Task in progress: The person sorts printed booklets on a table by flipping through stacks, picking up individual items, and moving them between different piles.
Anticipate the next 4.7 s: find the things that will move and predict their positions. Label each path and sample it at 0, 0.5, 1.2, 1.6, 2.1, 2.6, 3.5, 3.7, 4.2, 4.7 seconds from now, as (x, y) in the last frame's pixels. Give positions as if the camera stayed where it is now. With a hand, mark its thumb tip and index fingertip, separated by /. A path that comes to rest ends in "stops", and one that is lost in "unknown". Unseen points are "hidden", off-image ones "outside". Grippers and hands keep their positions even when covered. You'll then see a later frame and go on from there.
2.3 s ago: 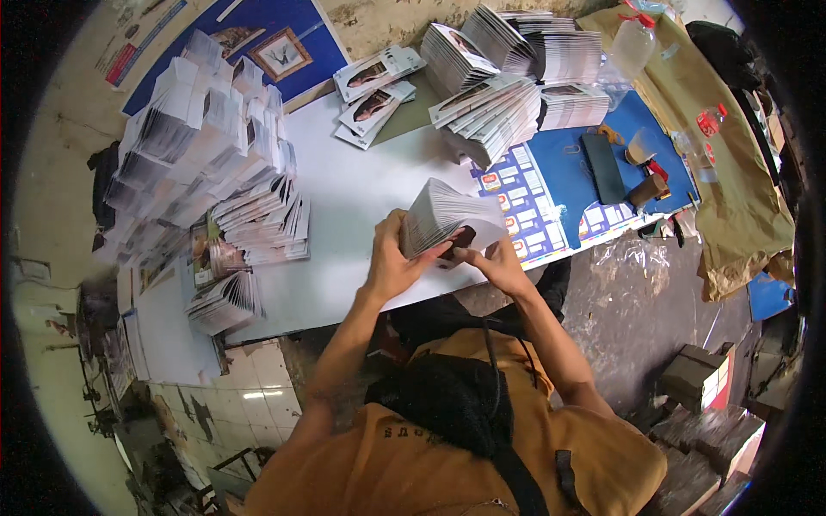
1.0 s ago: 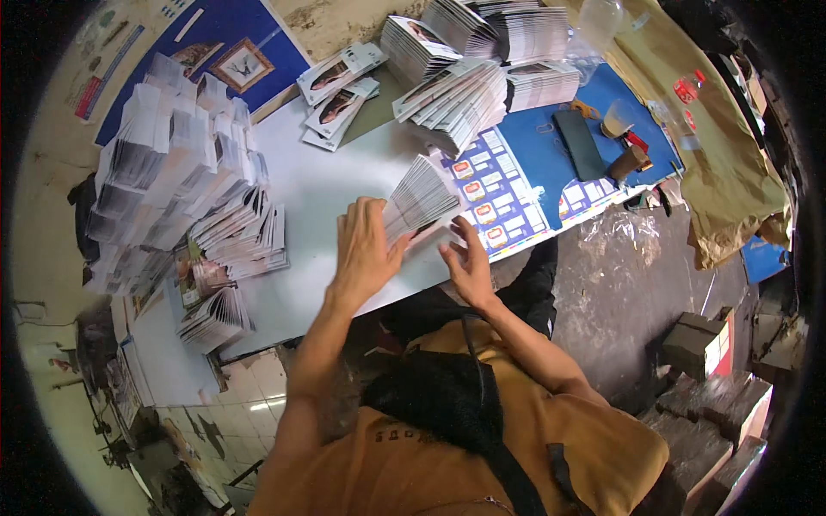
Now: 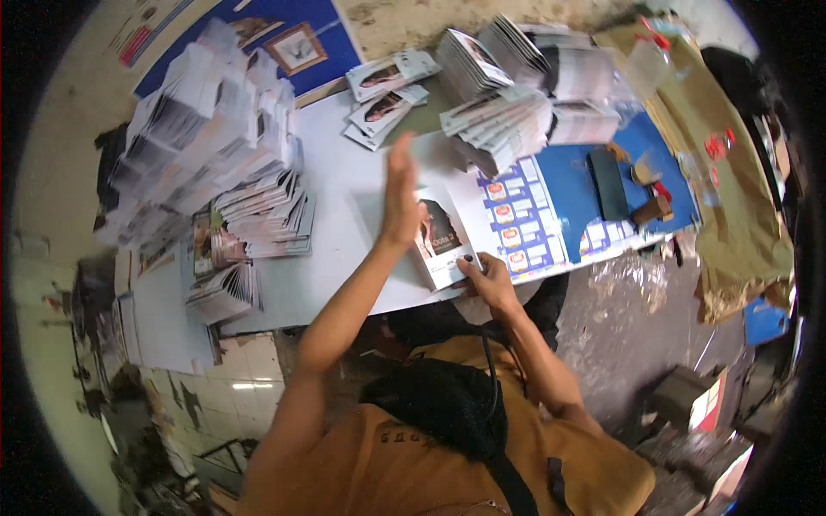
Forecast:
thick stack of white booklets: (440, 240) (445, 238) (449, 247) (446, 242) (437, 241) (442, 243) (436, 243) (439, 238) (422, 234) (424, 234)
left hand: (408, 160)/(401, 144) (433, 176)/(412, 163) (461, 209)/(434, 172) (469, 232)/(441, 192) (450, 235)/(423, 208) (450, 241)/(427, 215) (443, 240)/(420, 210) (437, 240)/(413, 208) (413, 236)/(382, 210) (407, 243)/(395, 219)
right hand: (459, 259)/(459, 261) (467, 262)/(470, 268) (469, 262)/(472, 267) (468, 262)/(471, 264) (469, 267)/(485, 250) (405, 221)/(405, 182) (451, 239)/(459, 204) (464, 220)/(479, 209) (440, 221)/(456, 205) (478, 233)/(487, 185)

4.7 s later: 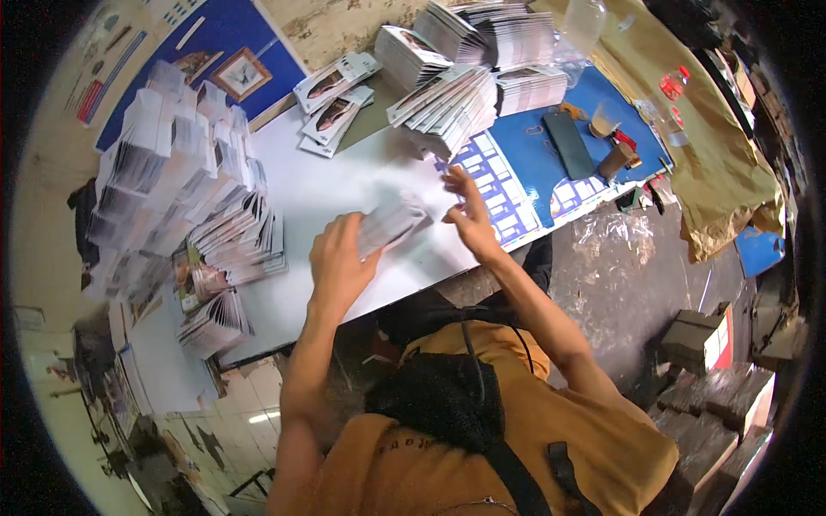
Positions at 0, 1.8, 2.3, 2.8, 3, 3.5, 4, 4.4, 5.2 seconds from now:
thick stack of white booklets: (391, 226) (404, 206) (401, 218) (398, 230) (413, 223) (407, 240) (372, 159) (364, 47) (525, 66)
left hand: (376, 238)/(360, 217) (390, 226)/(374, 195) (398, 241)/(375, 226) (412, 265)/(403, 245) (404, 248)/(386, 239) (389, 251)/(384, 227) (376, 173)/(359, 121) (388, 161)/(365, 106) (356, 240)/(344, 229)
right hand: (445, 214)/(445, 165) (481, 213)/(493, 192) (428, 238)/(431, 177) (427, 252)/(428, 206) (428, 247)/(435, 220) (416, 256)/(404, 195) (411, 159)/(397, 142) (457, 83)/(439, 57) (531, 69)/(528, 73)

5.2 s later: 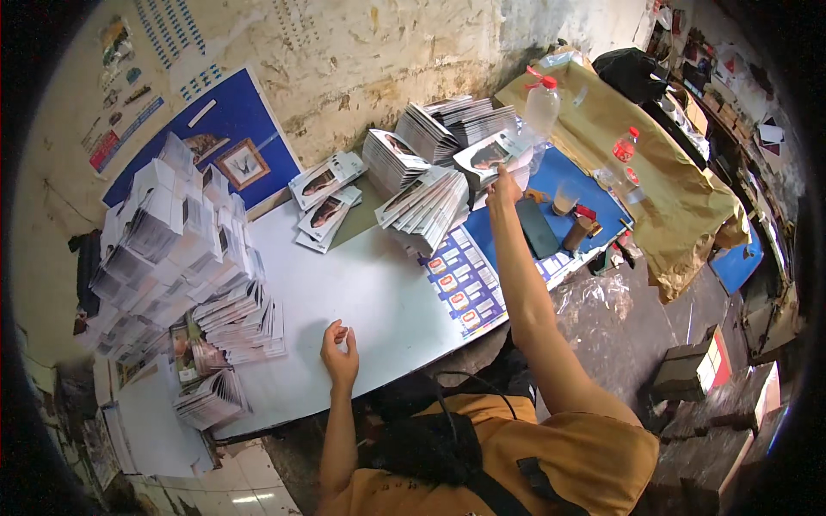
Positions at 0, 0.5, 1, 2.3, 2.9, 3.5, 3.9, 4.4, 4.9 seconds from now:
loose pile of white booklets: (327, 215) (327, 215) (327, 215) (327, 193) (331, 189) (331, 189) (331, 189) (331, 189) (354, 193)
small pile of white booklets: (325, 178) (325, 178) (325, 178) (325, 178) (319, 148) (320, 155) (321, 153) (326, 159) (326, 159)
left hand: (349, 327)/(339, 317) (352, 327)/(340, 317) (350, 327)/(340, 318) (317, 223)/(323, 202) (328, 190)/(318, 166) (316, 172)/(315, 162) (320, 187)/(317, 175) (346, 211)/(339, 205) (363, 201)/(338, 191)
right hand: (498, 161)/(496, 165) (500, 161)/(514, 184) (507, 170)/(483, 180) (440, 313)/(447, 316) (443, 314)/(451, 318) (443, 315)/(451, 318) (441, 312)/(449, 315) (442, 309)/(450, 312) (448, 311)/(456, 312)

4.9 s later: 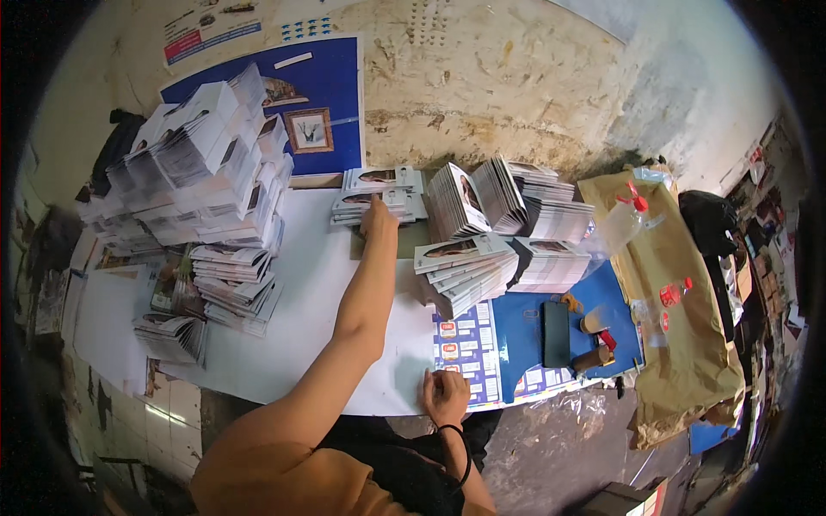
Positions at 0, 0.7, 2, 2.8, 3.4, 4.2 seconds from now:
loose pile of white booklets: (377, 206) (316, 288) hidden (343, 384) (377, 397) (382, 381)
small pile of white booklets: (381, 179) (381, 179) (355, 164) hidden hidden hidden
left hand: (382, 213)/(361, 192) (318, 269)/(308, 244) (347, 154)/(352, 163) (357, 378)/(339, 342) (370, 389)/(365, 324) (379, 385)/(382, 369)
right hand: (422, 370)/(429, 374) (412, 367)/(419, 373) (414, 372)/(419, 377) (367, 371)/(384, 329) (379, 405)/(406, 347) (392, 392)/(419, 342)

